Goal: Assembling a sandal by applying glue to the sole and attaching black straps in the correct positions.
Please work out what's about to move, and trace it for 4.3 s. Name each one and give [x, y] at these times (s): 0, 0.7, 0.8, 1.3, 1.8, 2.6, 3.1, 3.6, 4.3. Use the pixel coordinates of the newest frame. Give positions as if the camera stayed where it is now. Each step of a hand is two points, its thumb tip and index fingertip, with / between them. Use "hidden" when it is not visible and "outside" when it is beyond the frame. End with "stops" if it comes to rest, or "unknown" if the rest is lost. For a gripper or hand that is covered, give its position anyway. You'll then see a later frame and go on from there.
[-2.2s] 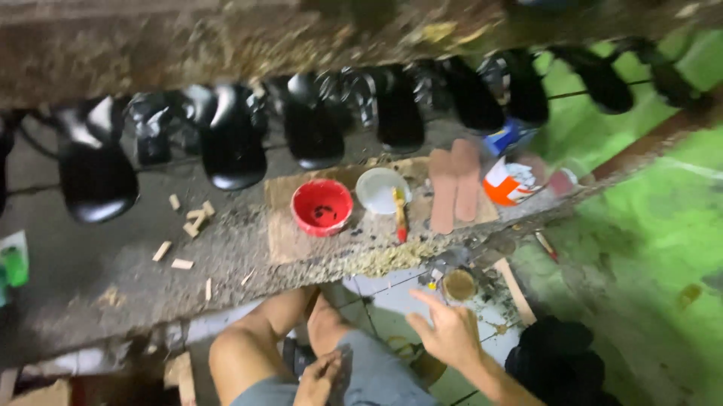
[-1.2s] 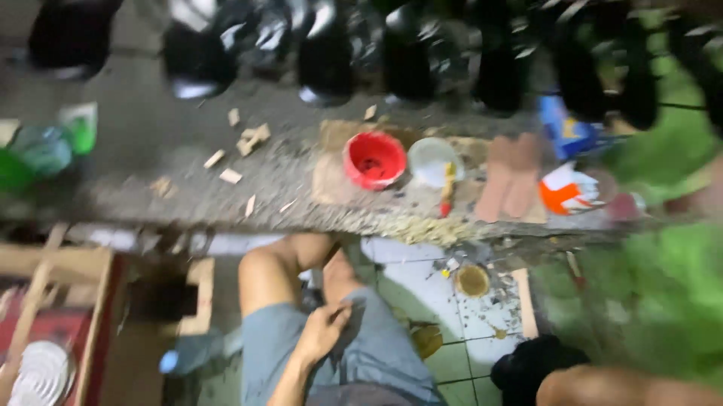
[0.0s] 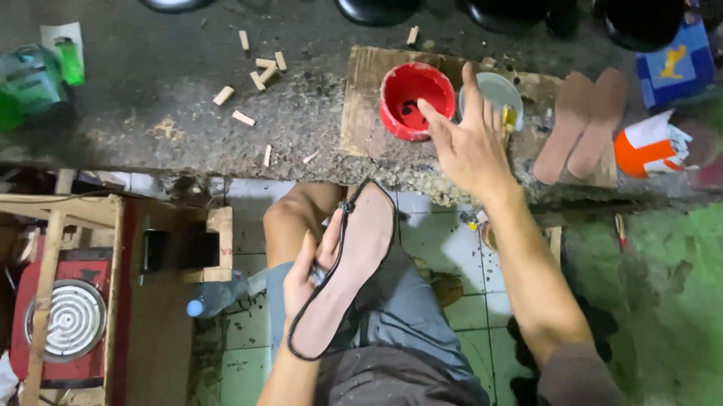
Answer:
black-strapped sandal with tan sole: [346, 268] [344, 301] [348, 318] [354, 337] [350, 342] [325, 306] [336, 312] [345, 333] [350, 337]
left hand: [309, 238]/[346, 216] [319, 295]/[338, 245] [320, 307]/[342, 261] [319, 325]/[351, 286] [316, 332]/[346, 294] [283, 276]/[317, 250] [294, 295]/[331, 261] [306, 312]/[342, 277] [311, 318]/[347, 283]
right hand: [435, 124]/[419, 103] [429, 258]/[397, 222] [399, 283]/[382, 235] [402, 316]/[381, 281] [395, 321]/[379, 289] [429, 110]/[445, 78] [391, 311]/[358, 287] [376, 315]/[362, 279] [381, 328]/[366, 294]

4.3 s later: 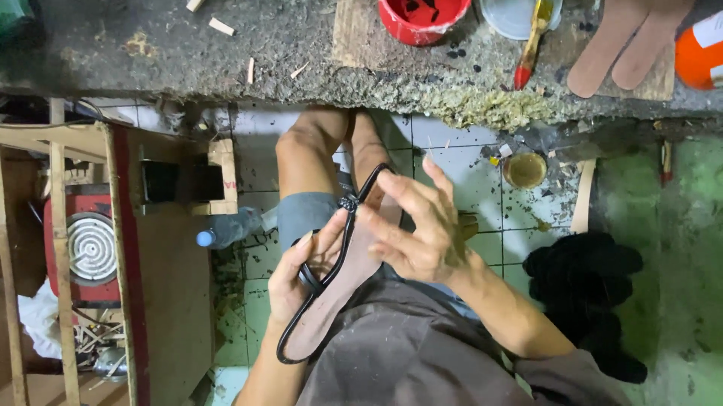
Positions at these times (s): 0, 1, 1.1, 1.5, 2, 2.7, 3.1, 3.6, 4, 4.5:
black-strapped sandal with tan sole: [345, 265] [341, 264] [341, 263] [342, 266] [326, 263] [331, 250] [336, 255] [343, 254] [340, 254] [332, 252]
left hand: [304, 245]/[343, 212] [306, 242]/[340, 209] [305, 242]/[338, 209] [311, 249]/[349, 215] [269, 234]/[322, 203] [286, 221]/[333, 185] [298, 233]/[336, 198] [304, 229]/[342, 198] [307, 226]/[350, 196] [289, 211]/[341, 188]
right hand: [371, 254]/[356, 219] [364, 244]/[352, 218] [371, 248]/[357, 222] [373, 251]/[358, 220] [439, 54]/[422, 15] [371, 264]/[342, 222] [361, 240]/[345, 209] [371, 239]/[352, 205] [373, 263]/[349, 225] [418, 89]/[407, 55]

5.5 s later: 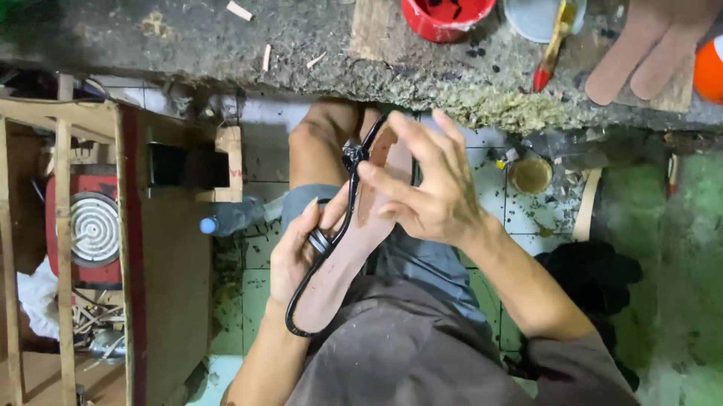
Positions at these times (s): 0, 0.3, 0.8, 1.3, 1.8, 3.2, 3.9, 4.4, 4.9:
black-strapped sandal with tan sole: [355, 226] [351, 230] [354, 206] [356, 202] [358, 203] [329, 200] [355, 182] [346, 187] [339, 164]
left hand: [314, 206]/[359, 185] [318, 206]/[362, 184] [315, 205]/[348, 177] [320, 205]/[353, 175] [314, 210]/[350, 175] [280, 189]/[291, 191] [307, 186]/[336, 150] [290, 185]/[327, 160] [261, 188]/[312, 150]
right hand: [378, 223]/[363, 180] [375, 251]/[354, 211] [362, 269]/[348, 230] [358, 256]/[354, 223] [367, 275]/[346, 241] outside/[449, 13] [347, 252]/[337, 214] [400, 161]/[385, 118] [480, 31]/[467, 1]

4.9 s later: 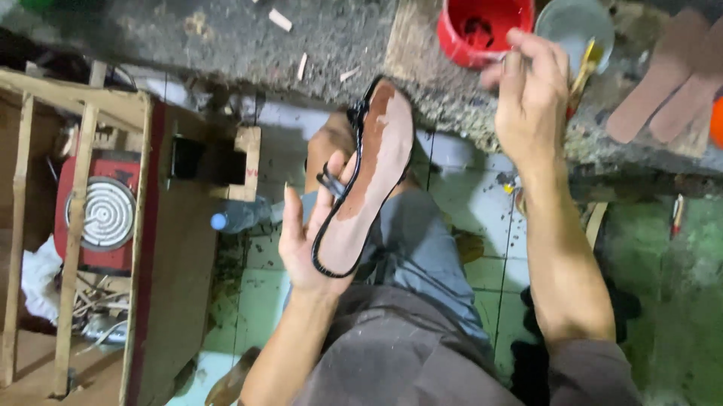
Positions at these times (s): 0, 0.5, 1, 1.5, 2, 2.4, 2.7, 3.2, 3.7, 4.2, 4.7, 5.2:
black-strapped sandal with tan sole: [365, 176] [389, 177] [388, 192] [392, 192] [392, 191] [398, 191] [396, 196] [369, 186] [366, 153] [392, 161] [403, 166] [389, 169]
left hand: [288, 193]/[340, 160] [300, 208]/[354, 159] [306, 226]/[353, 170] [307, 221]/[356, 169] [308, 213]/[361, 166] [315, 215]/[366, 168] [333, 213]/[370, 168] [282, 209]/[351, 150] [271, 188]/[331, 140] [292, 198]/[350, 142] [308, 193]/[368, 144] [301, 184]/[358, 140]
right hand: [514, 63]/[504, 34] [376, 281]/[360, 238] [372, 252]/[375, 218] [374, 266]/[365, 230] [380, 259]/[374, 220] [376, 267]/[371, 230] [376, 250]/[379, 223] [467, 99]/[450, 66] [496, 96]/[494, 86] [375, 246]/[361, 211] [385, 251]/[374, 214] [383, 250]/[378, 213]

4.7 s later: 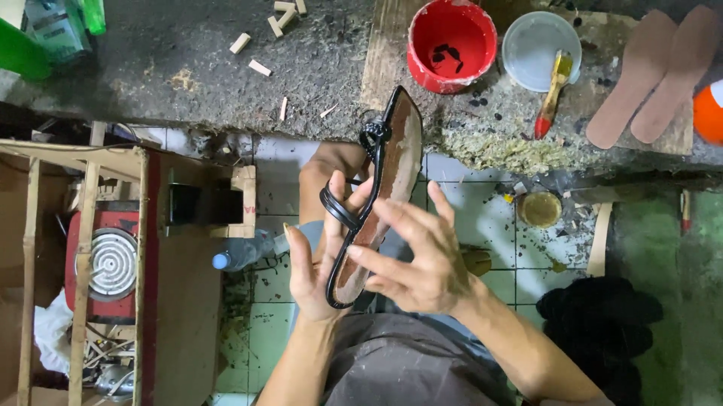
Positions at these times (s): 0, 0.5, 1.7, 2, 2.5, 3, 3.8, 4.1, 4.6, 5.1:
black-strapped sandal with tan sole: [380, 194] [366, 198] [362, 181] [370, 186] [382, 190] [361, 190] [339, 192] [352, 208] [376, 239] [379, 254]
left hand: [289, 229]/[343, 176] [282, 221]/[334, 173] [268, 226]/[320, 166] [274, 229]/[329, 169] [294, 225]/[352, 170] [270, 215]/[342, 170] [255, 236]/[299, 176] [266, 241]/[318, 184] [303, 228]/[365, 206] [323, 217]/[372, 226]
right hand: [371, 279]/[357, 242] [366, 278]/[357, 243] [360, 309]/[338, 264] [368, 295]/[348, 253] [362, 298]/[349, 258] [412, 217]/[395, 195] [372, 279]/[344, 247] [356, 316]/[334, 270] [357, 341]/[329, 299] [361, 344]/[338, 294]

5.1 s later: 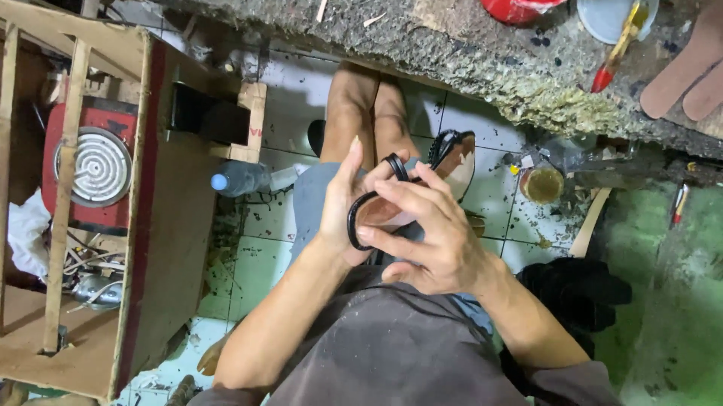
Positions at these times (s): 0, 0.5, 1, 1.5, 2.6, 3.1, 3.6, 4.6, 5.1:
black-strapped sandal with tan sole: [411, 192] [412, 210] [415, 215] [398, 201] [295, 190] [344, 223] [359, 245] [380, 244] [362, 231]
left hand: [359, 142]/[408, 161] [380, 149]/[416, 179] [391, 149]/[412, 176] [363, 132]/[402, 168] [238, 159]/[262, 148] [310, 196]/[332, 183] [330, 230]/[316, 250] [358, 223]/[338, 247] [338, 184]/[357, 177]
right hand: [389, 274]/[368, 224] [392, 266]/[368, 213] [393, 262]/[366, 211] [413, 259]/[397, 210] outside [441, 183]/[398, 154] [396, 220]/[381, 170] [410, 217]/[412, 173] [499, 71]/[506, 39]

